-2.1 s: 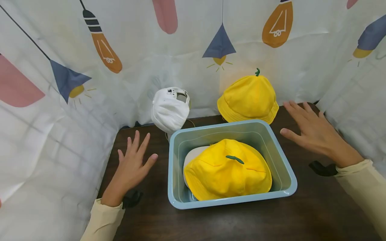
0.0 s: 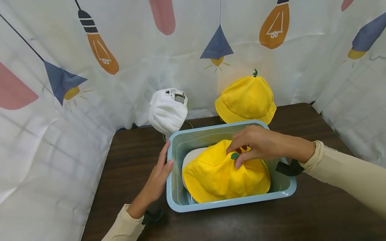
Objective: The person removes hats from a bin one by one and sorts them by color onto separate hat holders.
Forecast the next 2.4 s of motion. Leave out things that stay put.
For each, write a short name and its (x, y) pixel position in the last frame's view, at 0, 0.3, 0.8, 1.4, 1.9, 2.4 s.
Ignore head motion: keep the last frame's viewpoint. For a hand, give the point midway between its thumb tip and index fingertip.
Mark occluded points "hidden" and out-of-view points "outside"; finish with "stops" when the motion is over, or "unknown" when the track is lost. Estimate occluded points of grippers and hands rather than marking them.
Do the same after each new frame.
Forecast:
yellow hat with green sprout: (226, 171) (226, 171) (225, 167) (228, 155) (235, 134) (239, 104)
right hand: (228, 164) (228, 161) (232, 148) (237, 126) (246, 103) (257, 66)

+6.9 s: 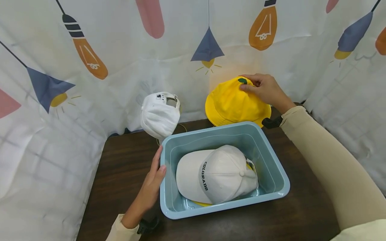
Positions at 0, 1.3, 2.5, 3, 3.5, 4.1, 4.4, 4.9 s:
left hand: (155, 157) (156, 150) (218, 79) (221, 85) (222, 88) (220, 94) stops
right hand: (236, 80) (240, 79) (259, 89) (259, 96) stops

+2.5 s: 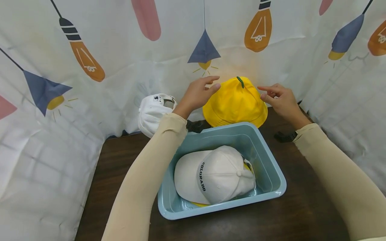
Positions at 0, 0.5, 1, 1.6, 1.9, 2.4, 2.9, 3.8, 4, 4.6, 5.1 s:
left hand: (215, 81) (218, 86) (218, 89) (217, 95) (218, 96) (219, 96) (217, 94) (176, 104) (162, 121) (152, 149) (159, 157)
right hand: (255, 90) (255, 97) (255, 97) (253, 99) (254, 99) (253, 99) (256, 96) (232, 114) (226, 134) (217, 165) (223, 177)

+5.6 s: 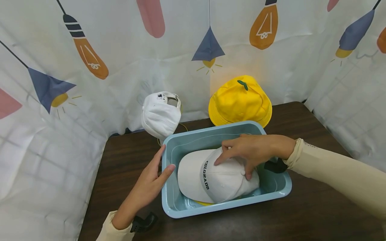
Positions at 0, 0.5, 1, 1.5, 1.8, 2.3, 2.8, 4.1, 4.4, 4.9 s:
white Colorado baseball cap: (218, 174) (221, 174) (222, 174) (221, 172) (222, 168) (224, 156) (229, 145) (177, 92) (166, 92) (148, 98)
right hand: (225, 175) (224, 165) (220, 155) (218, 150) (218, 144) (224, 130) (231, 113) (179, 56) (159, 56) (135, 64)

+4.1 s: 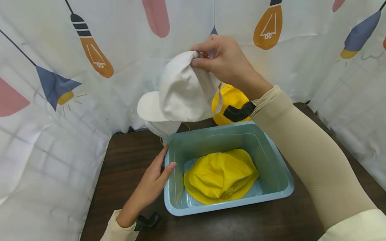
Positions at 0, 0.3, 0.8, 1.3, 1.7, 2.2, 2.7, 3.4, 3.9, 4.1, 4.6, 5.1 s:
white Colorado baseball cap: (181, 91) (170, 91) (152, 96) (148, 109) (152, 116) (159, 119) (162, 117) stops
right hand: (183, 56) (163, 55) (140, 63) (126, 82) (130, 96) (133, 104) (135, 98) (168, 95) (168, 108) (170, 111) (165, 104) (164, 105)

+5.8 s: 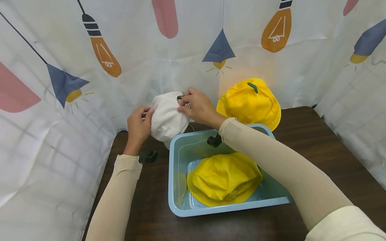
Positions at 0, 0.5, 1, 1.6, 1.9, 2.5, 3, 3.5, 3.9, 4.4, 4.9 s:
plain yellow bucket hat: (224, 178) (224, 178) (224, 178) (224, 178) (224, 178) (223, 179) (224, 178) (228, 176) (230, 171) (234, 161) (238, 133)
left hand: (145, 109) (140, 106) (142, 116) (163, 144) (169, 147) stops
right hand: (173, 109) (171, 106) (185, 122) (205, 169) (212, 178) (223, 186) (223, 180) (223, 163) (225, 148) (234, 128) (250, 92)

